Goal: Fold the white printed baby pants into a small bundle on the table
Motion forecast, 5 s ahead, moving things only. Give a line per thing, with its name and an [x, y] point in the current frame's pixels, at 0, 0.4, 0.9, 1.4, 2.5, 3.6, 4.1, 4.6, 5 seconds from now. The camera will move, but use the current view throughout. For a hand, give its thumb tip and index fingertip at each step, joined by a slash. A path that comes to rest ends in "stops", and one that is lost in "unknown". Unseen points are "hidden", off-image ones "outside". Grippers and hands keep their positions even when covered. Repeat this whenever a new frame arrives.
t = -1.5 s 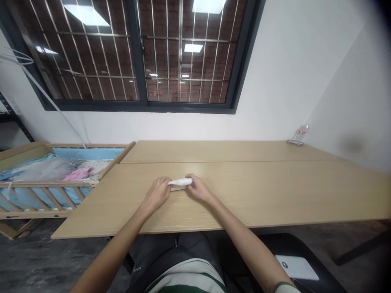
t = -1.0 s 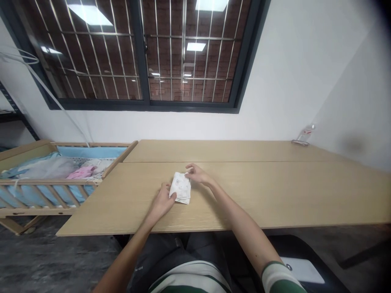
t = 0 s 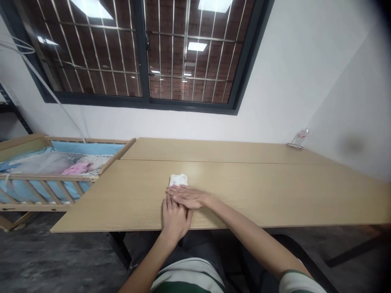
white printed baby pants: [178, 181] [178, 181] [178, 181] [181, 189] [117, 275] [95, 274] [67, 274] [134, 216] [178, 199]
left hand: [190, 207]/[180, 195] [190, 207]/[180, 193] [186, 201]/[178, 191] [173, 185]/[166, 186] unknown
right hand: [173, 199]/[166, 191] [178, 185]/[174, 177] [186, 175]/[184, 167] [184, 178]/[182, 176] [120, 265]/[124, 258] [123, 276]/[129, 251] [122, 261]/[109, 256] [178, 186]/[171, 182] [201, 162]/[197, 163]

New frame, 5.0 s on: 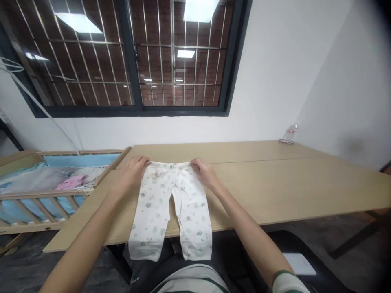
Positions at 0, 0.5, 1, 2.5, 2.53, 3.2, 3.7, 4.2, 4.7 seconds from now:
white printed baby pants: [170, 203] [175, 211] [176, 207] [174, 200] [174, 200] [163, 202] [159, 206] [158, 205] [158, 199]
left hand: [149, 163]/[149, 163] [164, 182]/[165, 178] [169, 183]/[165, 175] [213, 229]/[209, 228] [212, 228]/[208, 227] [156, 222]/[158, 233] [140, 233]/[138, 247] [151, 241]/[153, 231] [159, 250]/[158, 229]
right hand: [194, 165]/[191, 166] [194, 179]/[190, 180] [191, 178]/[188, 177] [189, 168]/[190, 168] [189, 167]/[190, 166] [167, 161]/[170, 157] [160, 169]/[160, 166] [145, 181]/[144, 175] [146, 220]/[138, 208]

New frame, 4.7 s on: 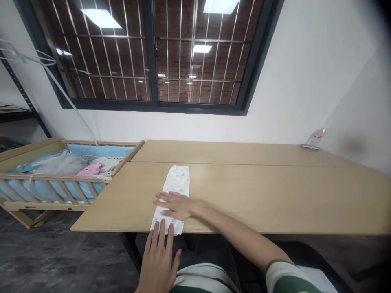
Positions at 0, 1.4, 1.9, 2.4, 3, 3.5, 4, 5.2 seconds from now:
white printed baby pants: [173, 195] [175, 199] [180, 207] [183, 199] [181, 194] stops
left hand: [174, 246]/[173, 225] [155, 231]/[163, 227] [161, 245]/[172, 241] [172, 185]/[171, 181] [173, 178]/[171, 177] [193, 225]/[184, 212] [194, 226]/[187, 208] [169, 211]/[173, 208]
right hand: [162, 215]/[154, 202] [177, 244]/[174, 225] [192, 239]/[184, 234] [191, 187]/[189, 177] [186, 178]/[186, 175] [161, 219]/[151, 209] [169, 190]/[165, 181] [188, 231]/[185, 205]

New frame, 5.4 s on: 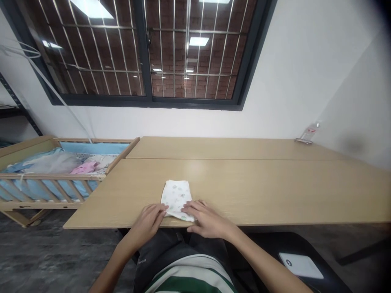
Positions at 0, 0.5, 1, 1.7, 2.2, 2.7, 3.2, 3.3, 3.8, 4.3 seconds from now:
white printed baby pants: [177, 200] [179, 196] [178, 191] [179, 190] [179, 190] [180, 189] [182, 182] [184, 185] [183, 188] [182, 182]
left hand: [163, 213]/[168, 208] [167, 200]/[167, 202] [167, 187]/[165, 189] [186, 196]/[177, 182] [180, 202]/[168, 185] [171, 197]/[174, 187] [177, 184]/[170, 178] [180, 187]/[173, 181] [185, 197]/[178, 188] [196, 210]/[185, 198]
right hand: [189, 232]/[180, 212] [188, 196]/[184, 195] [189, 185]/[189, 187] [177, 197]/[175, 181] [183, 197]/[189, 179] [191, 196]/[183, 183] [188, 168]/[190, 160] [185, 169]/[188, 162] [183, 172]/[182, 167] [178, 198]/[170, 191]

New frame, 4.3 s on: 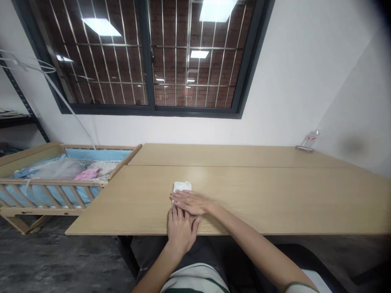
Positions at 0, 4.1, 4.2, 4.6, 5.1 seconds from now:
white printed baby pants: [182, 189] [133, 244] [156, 220] [182, 204] [183, 210]
right hand: [178, 205]/[170, 197] [178, 201]/[172, 193] [194, 181]/[189, 172] [203, 171]/[203, 168] [201, 183]/[199, 186]

